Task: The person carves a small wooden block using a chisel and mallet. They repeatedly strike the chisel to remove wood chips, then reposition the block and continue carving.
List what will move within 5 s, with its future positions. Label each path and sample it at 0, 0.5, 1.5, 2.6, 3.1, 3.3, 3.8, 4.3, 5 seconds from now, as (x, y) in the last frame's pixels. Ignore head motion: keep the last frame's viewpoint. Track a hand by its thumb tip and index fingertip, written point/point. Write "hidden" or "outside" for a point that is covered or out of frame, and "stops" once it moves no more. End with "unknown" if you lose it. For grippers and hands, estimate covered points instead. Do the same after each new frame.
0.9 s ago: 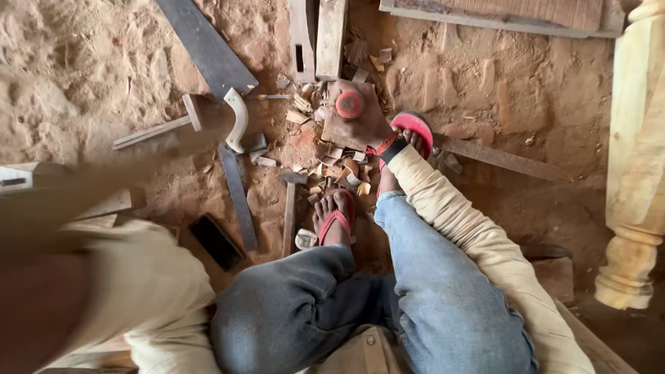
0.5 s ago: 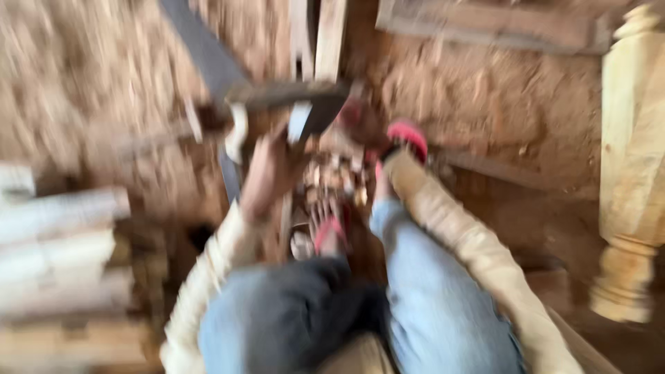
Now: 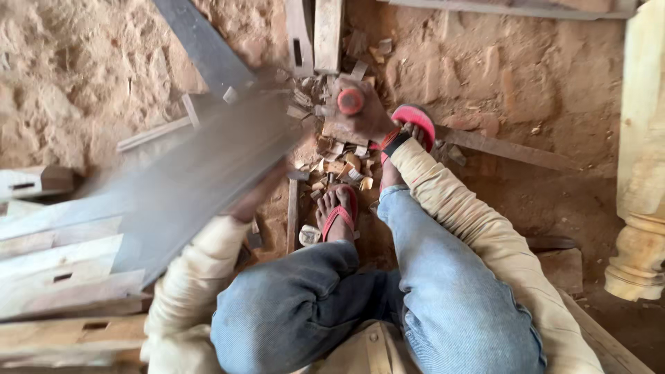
wooden-handled adze hammer: (213, 171) (217, 141) (218, 147) (220, 147) (225, 145) (225, 142) (227, 143) (141, 149) (69, 179)
chisel with red-orange handle: (349, 102) (336, 147) (383, 73) (367, 68) (370, 66) (370, 68) (374, 67) (357, 97) (351, 98)
left hand: (279, 139)/(269, 128) (305, 127)/(291, 102) (290, 109)/(291, 122) (291, 113)/(298, 118) (303, 118)/(306, 108) (304, 118)/(304, 106) (305, 122)/(303, 110) (262, 151)/(252, 126) (167, 183)/(136, 154)
right hand: (329, 113)/(339, 104) (321, 152)/(330, 151) (370, 47)/(383, 59) (342, 45)/(356, 57) (347, 41)/(350, 48) (348, 44)/(352, 52) (355, 45)/(359, 49) (328, 100)/(348, 99) (326, 106)/(336, 100)

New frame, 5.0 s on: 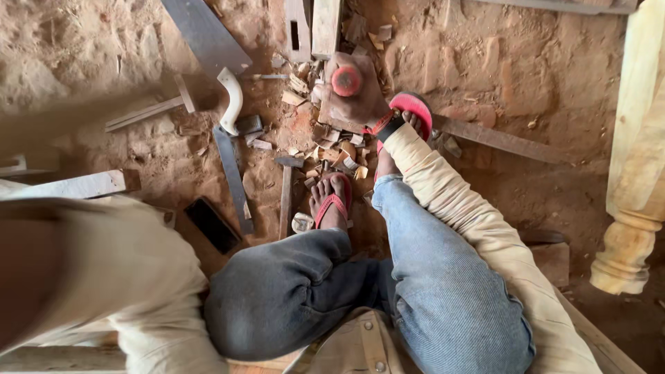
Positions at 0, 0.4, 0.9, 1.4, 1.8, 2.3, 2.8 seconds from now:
wooden-handled adze hammer: (42, 151) (275, 74) (81, 183) (80, 191) (80, 195) (269, 87) hidden
chisel with red-orange handle: (346, 83) (352, 88) (295, 103) (379, 66) (371, 74) (344, 76) (341, 75)
left hand: (150, 160)/(116, 127) (309, 124)/(296, 103) (44, 216)/(25, 214) (76, 167)/(92, 164) (124, 158)/(96, 165) (281, 91)/(280, 84) (167, 100)/(142, 60)
right hand: (321, 91)/(331, 84) (329, 100)/(330, 71) (282, 108)/(298, 113) (364, 48)/(378, 57) (353, 59)/(361, 65) (316, 76)/(329, 69) (318, 80)/(333, 79)

